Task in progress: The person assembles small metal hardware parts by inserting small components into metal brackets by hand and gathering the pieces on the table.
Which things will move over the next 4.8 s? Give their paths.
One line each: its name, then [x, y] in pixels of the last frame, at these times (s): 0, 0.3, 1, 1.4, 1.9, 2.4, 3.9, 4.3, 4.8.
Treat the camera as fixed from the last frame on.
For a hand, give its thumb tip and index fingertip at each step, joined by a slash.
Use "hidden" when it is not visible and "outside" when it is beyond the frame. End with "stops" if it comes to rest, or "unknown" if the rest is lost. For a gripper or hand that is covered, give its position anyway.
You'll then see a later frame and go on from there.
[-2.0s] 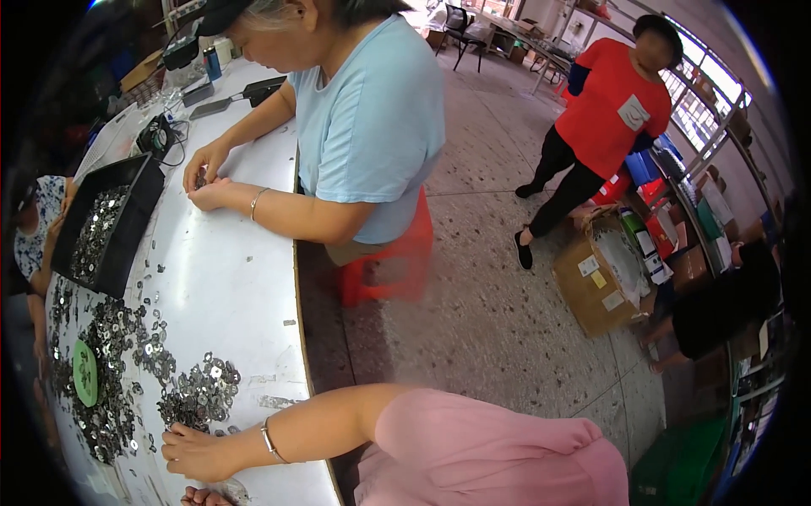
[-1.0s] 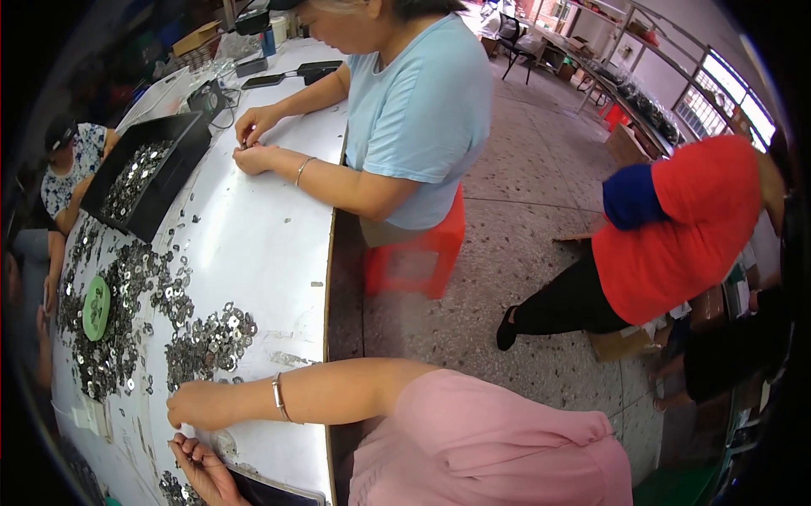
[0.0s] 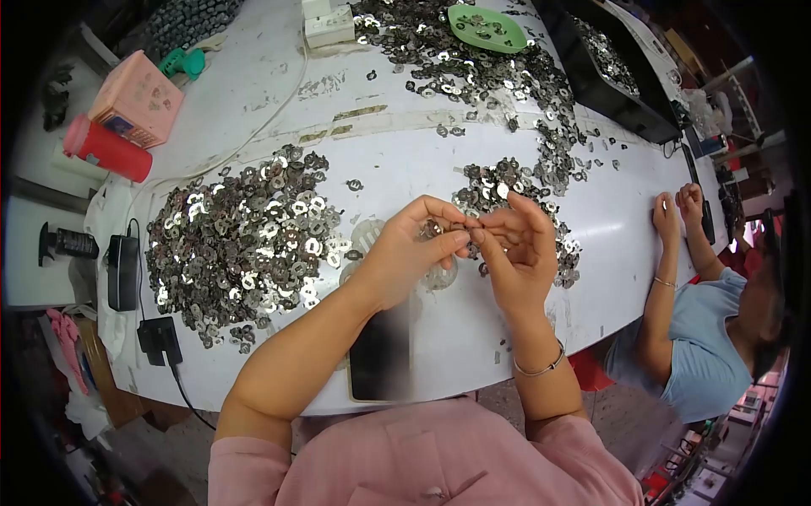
handful of metal brackets: [433, 233] [434, 234] [438, 234] [428, 234] [414, 222] [426, 223] [418, 238] [429, 245] [426, 232]
left hand: [461, 236]/[461, 221] [462, 241]/[463, 224] [457, 224]/[460, 220] [432, 208]/[435, 216] [414, 190]/[426, 202] [454, 216]/[455, 214] [422, 209]/[427, 219] [434, 217]/[437, 224] [454, 232]/[451, 224]
right hand: [481, 234]/[509, 195] [486, 227]/[504, 195] [486, 207]/[486, 185] [488, 244]/[487, 224] [478, 247]/[470, 236] [463, 216]/[451, 196] [475, 245]/[471, 236] [484, 215]/[484, 208] [484, 214]/[480, 206]

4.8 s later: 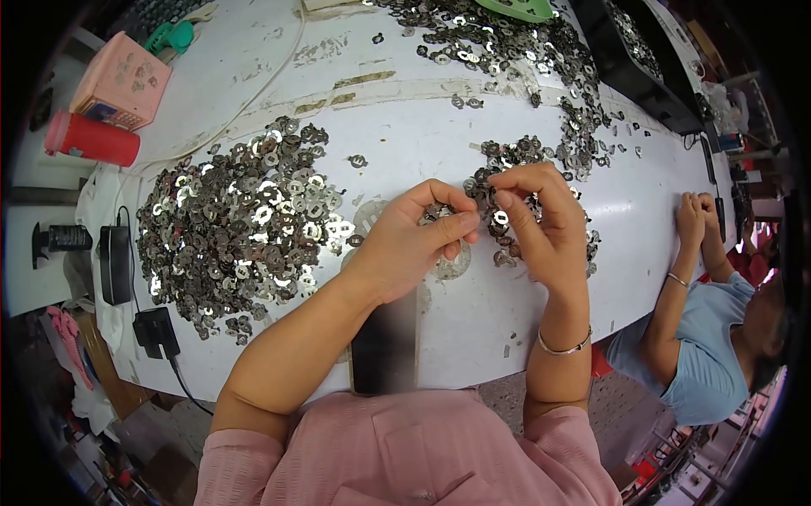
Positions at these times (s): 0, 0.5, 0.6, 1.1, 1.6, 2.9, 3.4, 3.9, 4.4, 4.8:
handful of metal brackets: [437, 218] [419, 213] [419, 211] [418, 208] [431, 208] [434, 211] [409, 211] [392, 210] [368, 203] [407, 228]
small metal bracket: hidden hidden [464, 162] [464, 162] [464, 162] [464, 162] [464, 162] [459, 176] [433, 205] [454, 196]
left hand: [469, 219]/[466, 209] [421, 171]/[438, 186] [416, 168]/[436, 185] [412, 167]/[431, 174] [455, 197]/[456, 190] [460, 205]/[459, 202] [403, 178]/[419, 177] [365, 155]/[398, 190] [350, 148]/[383, 182] [445, 225]/[447, 196]
right hand: [505, 200]/[501, 191] [493, 218]/[485, 202] [488, 221]/[479, 204] [471, 224]/[468, 208] [486, 207]/[491, 172] [485, 211]/[482, 179] [494, 199]/[480, 166] [480, 193]/[465, 177] [451, 214]/[442, 197] [470, 207]/[462, 197]

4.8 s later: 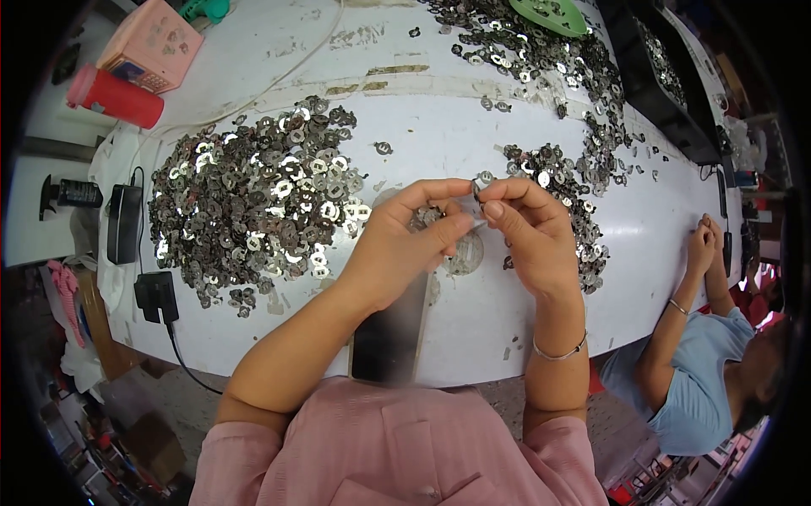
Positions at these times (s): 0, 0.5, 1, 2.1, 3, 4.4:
handful of metal brackets: [426, 219] [417, 213] [429, 219] [422, 242] [426, 223] [394, 207]
small metal bracket: [478, 191] [462, 197] [465, 211] hidden hidden hidden
left hand: [464, 220]/[468, 193] [454, 213]/[450, 199] [454, 218]/[460, 204] [431, 200]/[445, 201] [460, 228]/[456, 210] [428, 187]/[438, 184]
right hand: [490, 206]/[483, 195] [480, 212]/[470, 202] [483, 210]/[480, 191] [498, 202]/[497, 188] [482, 230]/[468, 202] [477, 202]/[474, 191]

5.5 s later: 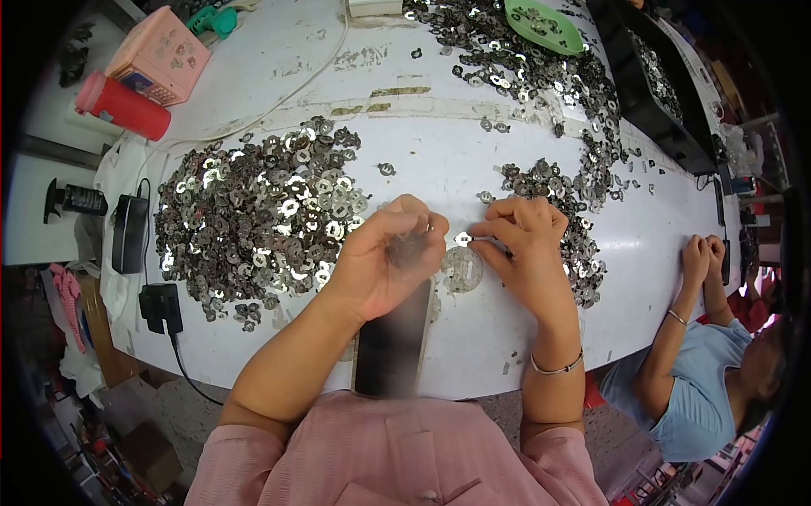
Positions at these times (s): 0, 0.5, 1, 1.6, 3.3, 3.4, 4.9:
handful of metal brackets: [405, 247] [422, 241] [430, 252] [419, 240] [417, 245] [415, 245] [434, 245]
small metal bracket: [485, 196] [485, 196] [478, 211] [479, 230] hidden hidden hidden
small metal bracket: hidden hidden hidden [471, 215] [474, 216] [473, 217] [482, 240]
left hand: [407, 209]/[422, 217] [456, 241]/[459, 232] [436, 220]/[443, 220] [450, 235]/[449, 227] [418, 218]/[428, 223] [417, 217]/[427, 223] [462, 245]/[465, 236]
right hand: [486, 243]/[486, 233] [482, 247]/[482, 240] [494, 225]/[489, 209] [490, 230]/[488, 204] [498, 227]/[486, 208] [496, 228]/[484, 210] [501, 233]/[500, 211]

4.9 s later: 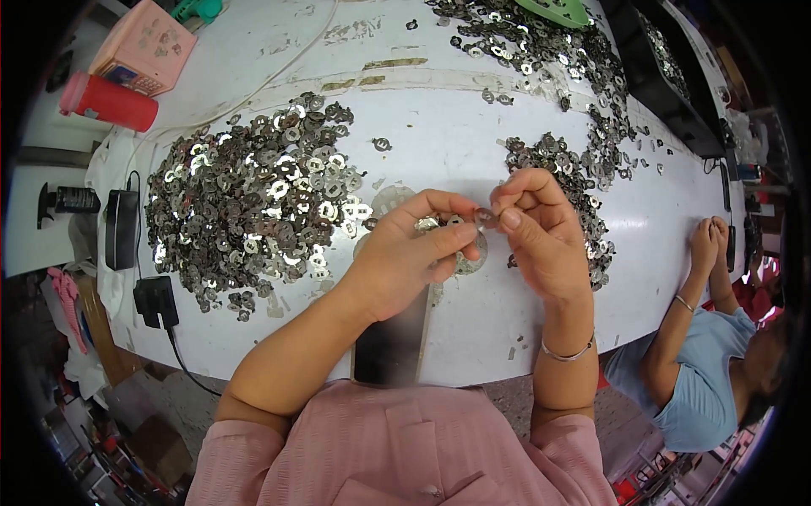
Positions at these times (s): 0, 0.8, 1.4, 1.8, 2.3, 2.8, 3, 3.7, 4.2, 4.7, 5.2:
handful of metal brackets: [433, 225] [432, 232] [434, 237] [420, 222] [425, 227] [435, 239] [410, 219] [439, 227] [432, 228] [438, 238] [437, 240]
small metal bracket: hidden [488, 214] [479, 219] [480, 218] [490, 221] [480, 236] hidden hidden hidden hidden hidden
left hand: [464, 225]/[467, 214] [430, 200]/[434, 212] [445, 204]/[452, 205] [456, 217]/[461, 207] [467, 230]/[470, 208] [473, 244]/[470, 228] [437, 211]/[442, 207] [445, 210]/[456, 199] [462, 225]/[466, 214] [445, 208]/[454, 209] [453, 213]/[460, 212]
right hand: [506, 212]/[504, 188] [502, 228]/[501, 212] [500, 221]/[496, 211] [501, 213]/[497, 203] [497, 215]/[500, 209] [489, 223]/[484, 222] [511, 227]/[508, 215] [503, 229]/[505, 209] [507, 212]/[508, 191] [510, 201]/[508, 178] [490, 219]/[487, 210]

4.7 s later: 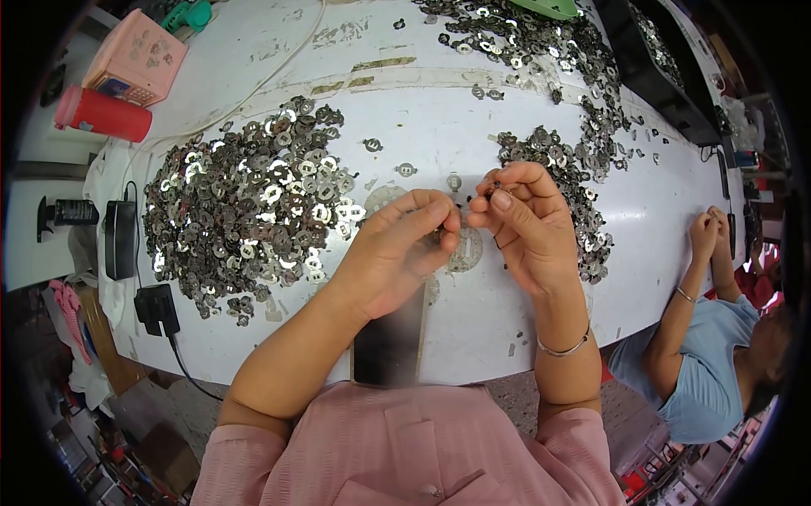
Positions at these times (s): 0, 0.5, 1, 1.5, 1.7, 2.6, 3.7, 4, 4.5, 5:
handful of metal brackets: [431, 237] [430, 238] [416, 213] [405, 226] [424, 250] [400, 233] [375, 210] [345, 190] [367, 188] [380, 205]
small metal bracket: [454, 182] [454, 182] [454, 182] [459, 188] [472, 211] hidden hidden hidden hidden hidden
small metal bracket: [405, 170] [405, 170] [405, 170] [405, 170] [405, 170] [405, 170] [405, 170] [405, 170] [399, 175] [373, 203]
left hand: [437, 206]/[446, 207] [445, 211]/[452, 209] [437, 219]/[435, 208] [406, 183]/[417, 193] [441, 206]/[459, 214] [403, 189]/[406, 205] [370, 171]/[374, 183] [340, 155]/[338, 161] [363, 161]/[353, 163] [381, 173]/[394, 161]
right hand: [502, 196]/[500, 174] [483, 215]/[480, 206] [482, 204]/[465, 166] [466, 211]/[462, 177] [474, 226]/[490, 170] [455, 227]/[452, 219] [479, 205]/[473, 186] [433, 174]/[423, 155] [432, 169]/[425, 169] [419, 185]/[410, 189]

